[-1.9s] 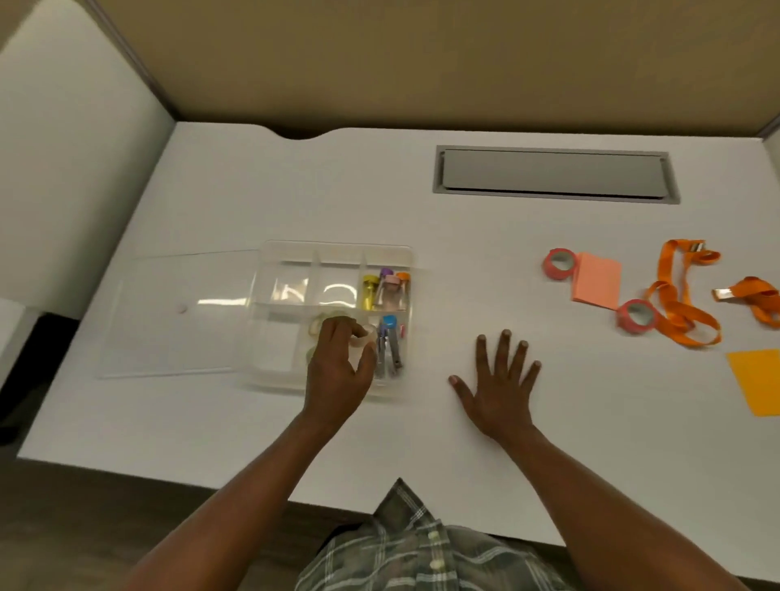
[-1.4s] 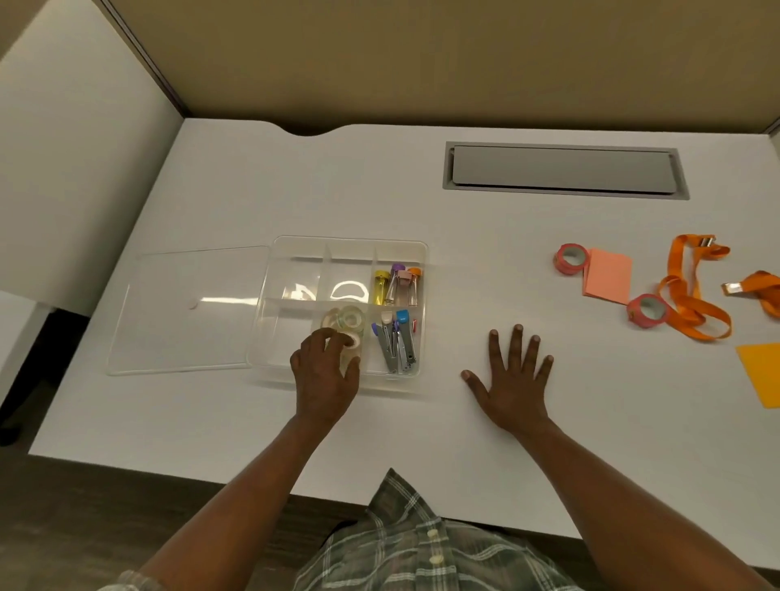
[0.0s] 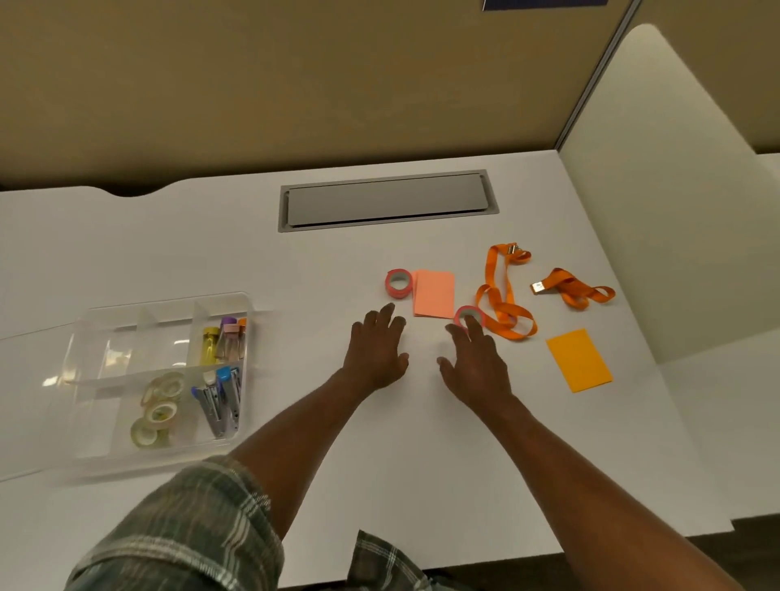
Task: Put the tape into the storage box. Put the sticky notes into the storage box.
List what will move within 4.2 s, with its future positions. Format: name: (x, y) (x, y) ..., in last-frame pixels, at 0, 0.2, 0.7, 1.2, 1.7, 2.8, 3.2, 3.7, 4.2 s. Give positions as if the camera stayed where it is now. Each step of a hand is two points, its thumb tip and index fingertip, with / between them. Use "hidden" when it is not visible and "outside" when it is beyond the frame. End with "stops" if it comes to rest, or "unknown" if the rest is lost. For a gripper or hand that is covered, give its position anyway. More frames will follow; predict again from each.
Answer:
red tape roll: (399, 283) (398, 281) (396, 296) (259, 357) (145, 350) (157, 351) stops
red tape roll: (469, 316) (468, 317) (456, 326) (295, 345) (165, 343) (175, 350) stops
left hand: (405, 355)/(398, 323) (416, 327)/(406, 299) (403, 313)/(397, 310) (253, 357)/(242, 348) (132, 367)/(128, 349) (170, 357)/(170, 338) (280, 346)/(275, 330) (413, 332)/(402, 319) (437, 307)/(433, 308)
right hand: (439, 357)/(451, 326) (454, 363)/(461, 332) (443, 336)/(453, 319) (297, 348)/(297, 335) (134, 348)/(160, 335) (176, 340)/(177, 329) (310, 335)/(312, 330) (435, 330)/(443, 321) (452, 303)/(463, 300)

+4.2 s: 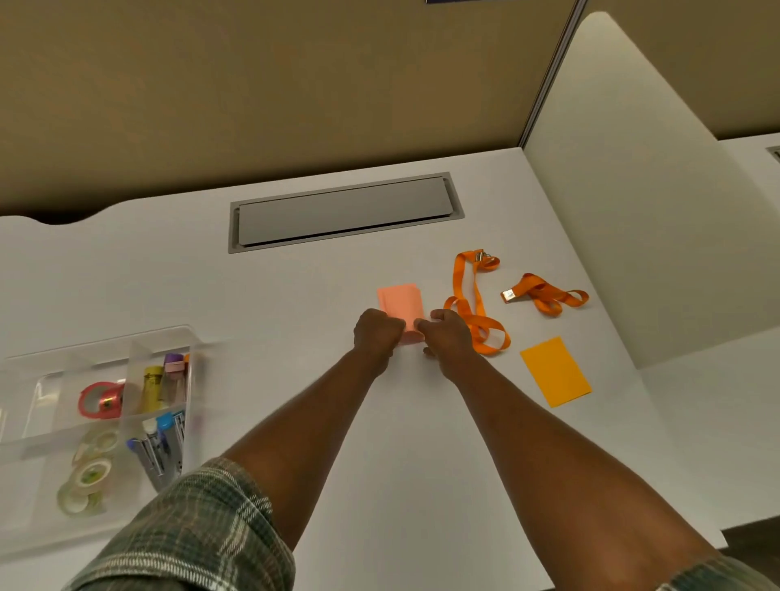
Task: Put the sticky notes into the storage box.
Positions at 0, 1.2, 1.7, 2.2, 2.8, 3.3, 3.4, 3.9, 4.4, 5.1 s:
pink sticky notes: (402, 308) (437, 343) (447, 349) (444, 369) (425, 393) (343, 387) (332, 386) (316, 399) (248, 366) (15, 396)
yellow-orange sticky notes: (556, 372) (556, 372) (556, 372) (543, 367) (461, 379) (364, 364) (358, 374) (322, 393) hidden hidden
left hand: (400, 326)/(397, 328) (398, 330)/(402, 323) (434, 329)/(429, 317) (432, 351)/(435, 334) (413, 371)/(412, 371) (321, 361)/(317, 336) (306, 373)/(305, 345) (277, 412)/(291, 410) (191, 374)/(201, 366) outside
right hand: (417, 319)/(431, 314) (473, 343)/(480, 333) (483, 335)/(469, 339) (527, 373)/(573, 363) (456, 374)/(463, 374) (358, 382)/(353, 364) (350, 392)/(341, 375) (331, 407)/(322, 397) (254, 364)/(255, 352) (145, 420)/(187, 367)

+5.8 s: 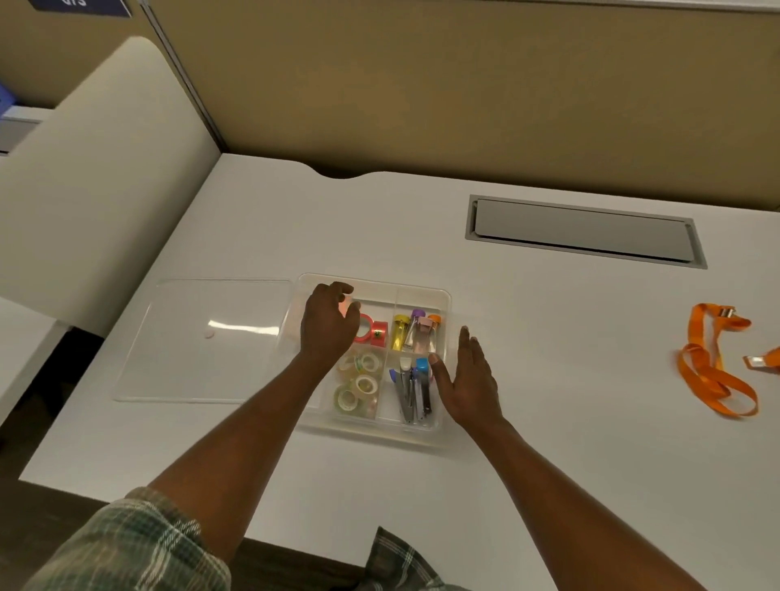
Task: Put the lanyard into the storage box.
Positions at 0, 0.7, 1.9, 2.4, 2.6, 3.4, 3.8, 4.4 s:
orange lanyard: (713, 362) (713, 362) (679, 347) (615, 347) (619, 349) (558, 316) (477, 332) (345, 278)
orange lanyard: (768, 361) (768, 361) (768, 361) (768, 361) (770, 373) (653, 365) (537, 304) (351, 267)
left hand: (356, 305)/(349, 292) (568, 378)/(565, 363) (718, 387)/(713, 398) (727, 330)/(734, 337) (727, 321)/(729, 342) (690, 298)/(663, 279) (601, 317)/(576, 274) (322, 256)/(323, 252)
right hand: (434, 358)/(466, 330) (674, 412)/(717, 384) outside (763, 385)/outside (757, 398)/(775, 356) (706, 348)/(696, 343) (612, 295)/(584, 274) (376, 303)/(349, 337)

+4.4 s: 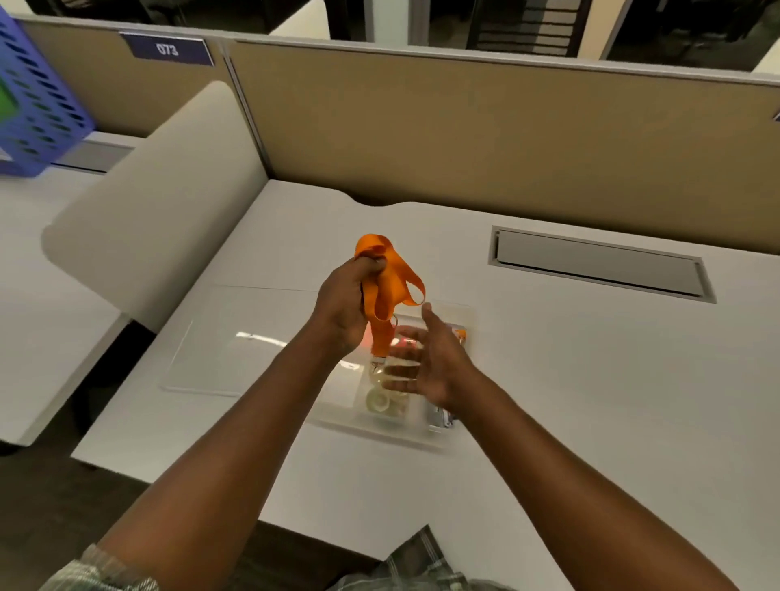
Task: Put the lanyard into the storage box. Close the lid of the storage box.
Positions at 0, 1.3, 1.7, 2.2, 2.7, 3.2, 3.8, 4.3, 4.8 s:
orange lanyard: (383, 290) (340, 373) (434, 374) stops
orange lanyard: (392, 278) (336, 386) (424, 399) stops
clear plastic lid: (241, 339) (241, 339) (241, 339) (252, 341) (279, 328) (461, 169) (488, 354) (480, 373) (480, 375)
clear compartment storage box: (388, 372) (388, 372) (388, 372) (423, 366) (465, 373) (481, 382) stops
left hand: (380, 261)/(380, 258) (346, 331)/(335, 329) (310, 322)/(310, 322) (318, 356)/(309, 351) (342, 324)/(337, 317) (433, 205)/(426, 198) (421, 337)/(418, 326) (401, 362)/(403, 352) (426, 353)/(414, 320)
right hand: (418, 306)/(390, 337) (360, 340)/(360, 349) (446, 342)/(464, 327) (500, 376)/(500, 368) (547, 392)/(544, 383) (570, 375)/(580, 378) (585, 375)/(585, 377) (571, 409)/(572, 398) (557, 392)/(584, 378)

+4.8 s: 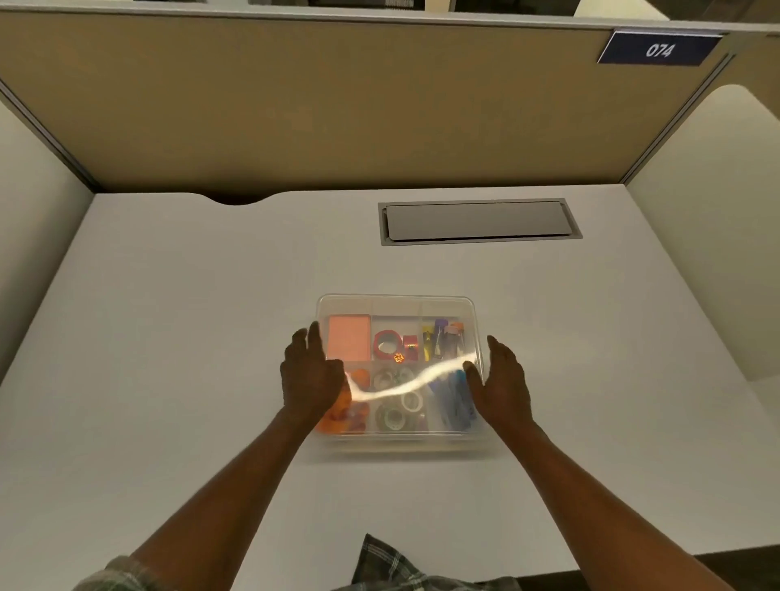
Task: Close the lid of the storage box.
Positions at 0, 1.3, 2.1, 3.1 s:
clear plastic lid: (399, 363) (395, 354) (390, 354) (194, 365)
clear compartment storage box: (399, 374) (397, 371) (395, 372) (209, 371)
left hand: (334, 364)/(313, 331) (385, 385)/(345, 336) (385, 401)/(344, 348) (262, 399)/(233, 357)
right hand: (469, 366)/(491, 342) (442, 377)/(467, 339) (439, 379)/(465, 338) (310, 384)/(321, 341)

